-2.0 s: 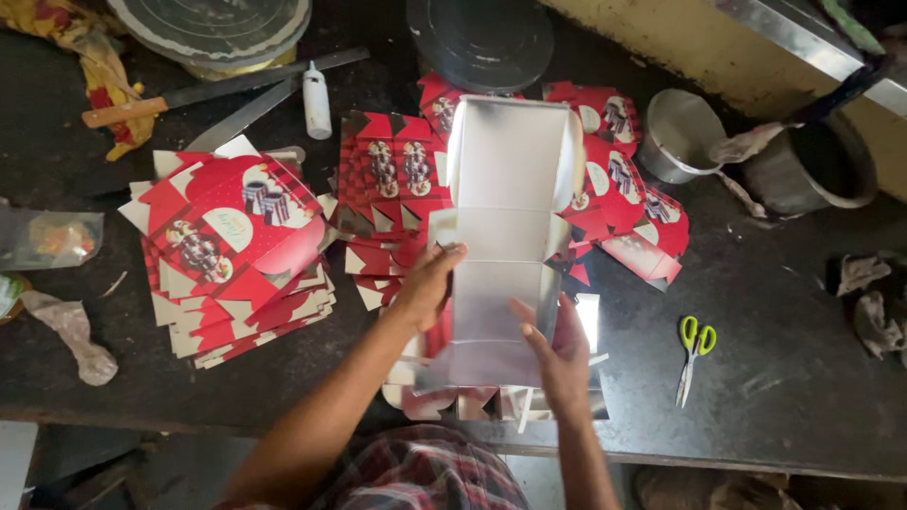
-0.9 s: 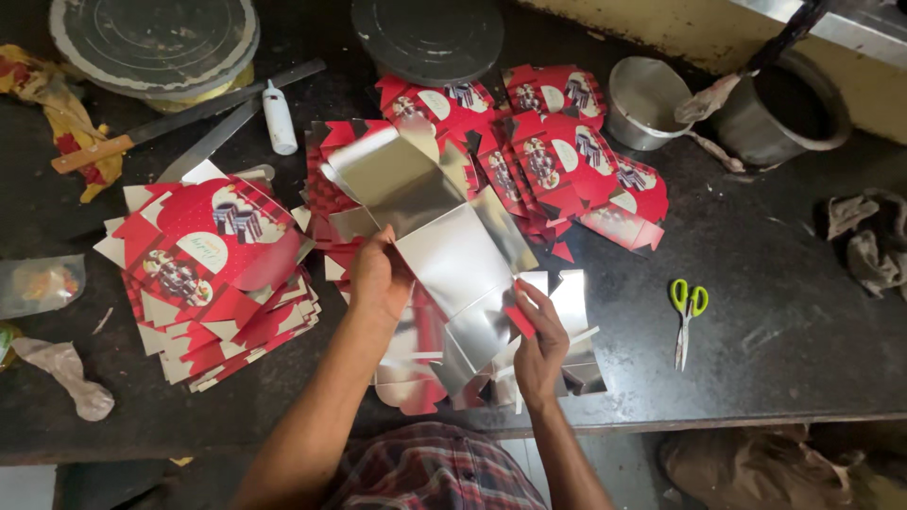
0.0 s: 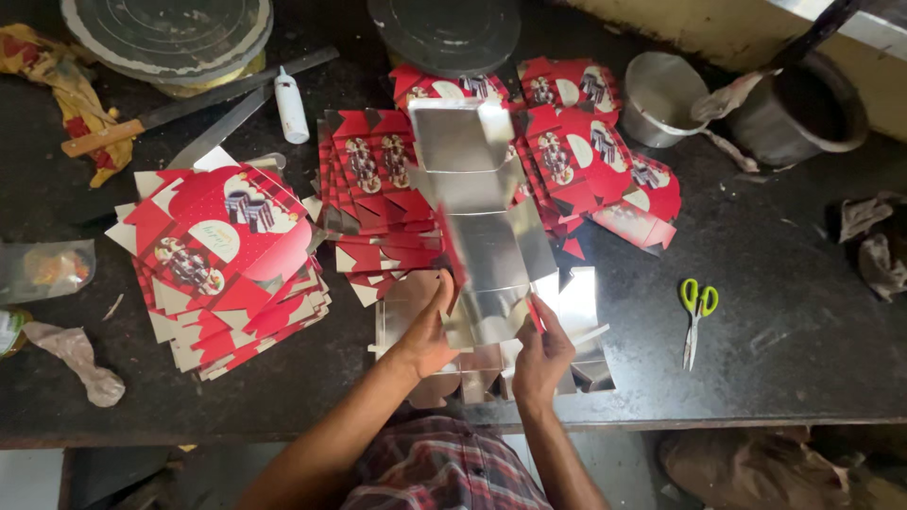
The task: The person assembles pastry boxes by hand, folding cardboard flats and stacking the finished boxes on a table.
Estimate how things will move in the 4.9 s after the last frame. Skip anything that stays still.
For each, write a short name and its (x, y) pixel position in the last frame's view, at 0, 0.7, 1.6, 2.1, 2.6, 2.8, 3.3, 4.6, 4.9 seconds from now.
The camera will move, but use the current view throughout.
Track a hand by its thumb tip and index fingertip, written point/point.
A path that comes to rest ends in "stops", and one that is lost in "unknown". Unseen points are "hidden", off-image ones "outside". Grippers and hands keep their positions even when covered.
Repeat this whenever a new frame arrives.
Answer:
red and silver pastry box flat: (478, 227) (478, 219) (484, 279) (504, 256) (503, 265) (501, 273) (498, 287) (556, 244) (514, 258)
left hand: (439, 272)/(491, 276) (472, 304)/(468, 279) (385, 291)/(440, 304) (389, 294)/(398, 297) (388, 288)/(385, 287) (397, 293)/(398, 295) (402, 308)/(398, 294) (345, 244)/(353, 198) (410, 337)/(395, 312)
right hand: (530, 319)/(532, 292) (514, 324)/(518, 297) (542, 317)/(536, 286) (555, 320)/(553, 289) (555, 305)/(552, 281) (555, 311)/(552, 288) (576, 280)/(564, 278) (636, 251)/(622, 235) (607, 248)/(591, 246)

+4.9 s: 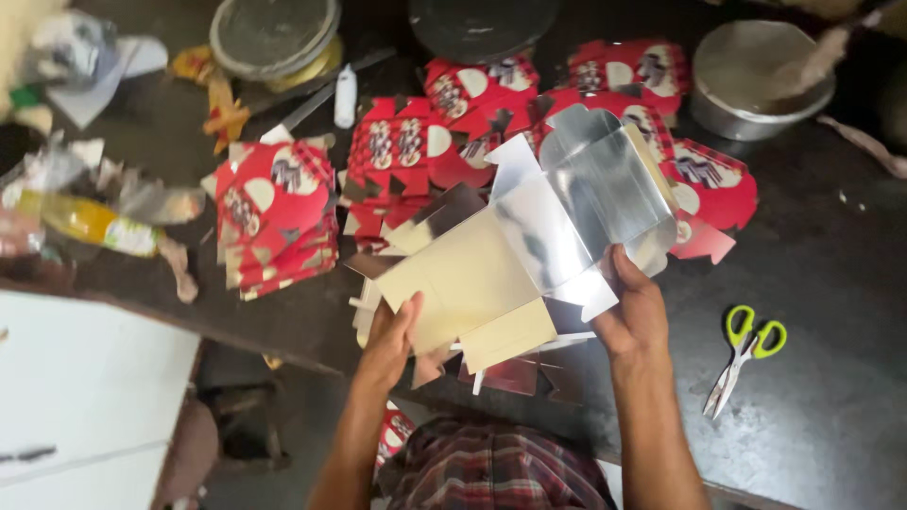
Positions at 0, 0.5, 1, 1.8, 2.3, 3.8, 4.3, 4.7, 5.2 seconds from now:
red and silver pastry box flat: (517, 244) (445, 282) (434, 286) (476, 327) (508, 313) (584, 143) (576, 145) stops
red and silver pastry box flat: (475, 357) (475, 357) (475, 357) (475, 357) (475, 357) (475, 357) (475, 357) (451, 307) (351, 317)
left hand: (402, 304)/(406, 283) (388, 271)/(412, 269) (420, 294)/(421, 278) (433, 344)/(437, 325) (405, 295)/(413, 254) (402, 312)/(420, 303) (426, 296)/(442, 293) (413, 312)/(428, 308) (376, 328)/(393, 323)
right hand: (622, 244)/(610, 240) (497, 340)/(480, 300) (471, 386)/(464, 307) (550, 304)/(554, 257) (570, 296)/(565, 293) (587, 186)/(595, 184) (557, 282)/(578, 262) (558, 278)/(570, 267) (519, 255)/(533, 251)

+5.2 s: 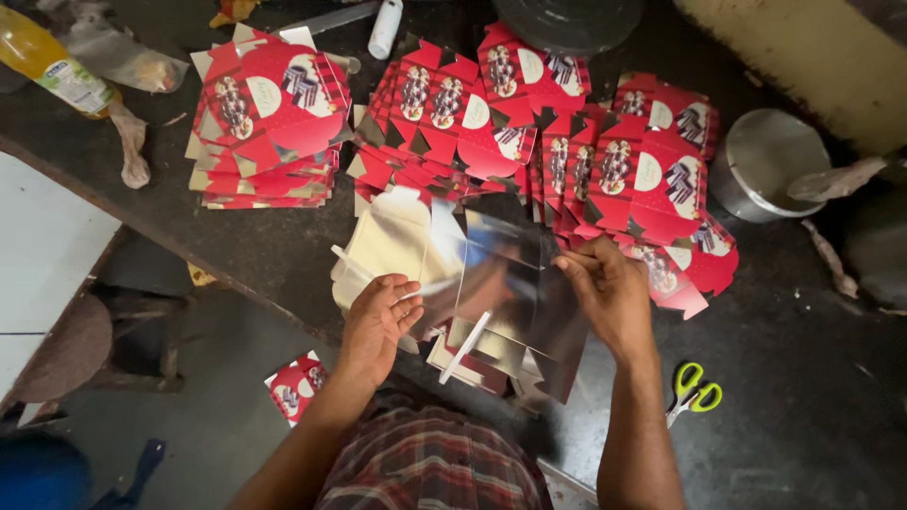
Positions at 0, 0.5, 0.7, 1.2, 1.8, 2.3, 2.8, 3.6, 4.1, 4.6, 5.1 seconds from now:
red and silver pastry box flat: (465, 288) (42, 282) (169, 270) (370, 233) (417, 222) (439, 207) (392, 157) (375, 199) (327, 166) (300, 180) (348, 124)
left hand: (383, 283)/(400, 283) (342, 286)/(412, 253) (298, 245)/(390, 220) (323, 238)/(353, 219) (277, 199)/(379, 201) (384, 216)/(471, 260) (352, 226)/(426, 249) (412, 267)/(430, 265) (412, 244)/(421, 235) (427, 250)/(454, 253) (416, 233)/(433, 238)
right hand: (565, 260)/(578, 261) (630, 267)/(634, 278) (611, 288)/(615, 292) (640, 307)/(617, 278) (579, 316)/(579, 310) (595, 308)/(595, 308) (607, 322)/(609, 328) (434, 337)/(431, 325) (503, 341)/(502, 352) (420, 319)/(411, 303) (637, 321)/(619, 295)

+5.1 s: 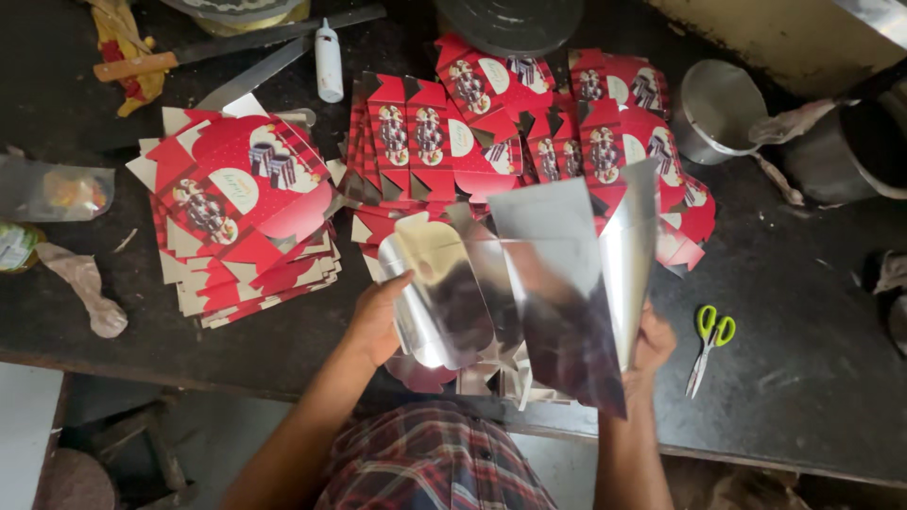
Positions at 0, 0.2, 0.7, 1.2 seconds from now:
red and silver pastry box flat: (524, 290) (526, 287) (516, 302) (499, 328)
left hand: (407, 273)/(421, 272) (413, 258)/(425, 262) (385, 253)/(396, 261) (355, 231)/(379, 229)
right hand: (653, 320)/(634, 301) (639, 325)/(616, 302) (640, 346)/(620, 323) (631, 380)/(607, 364)

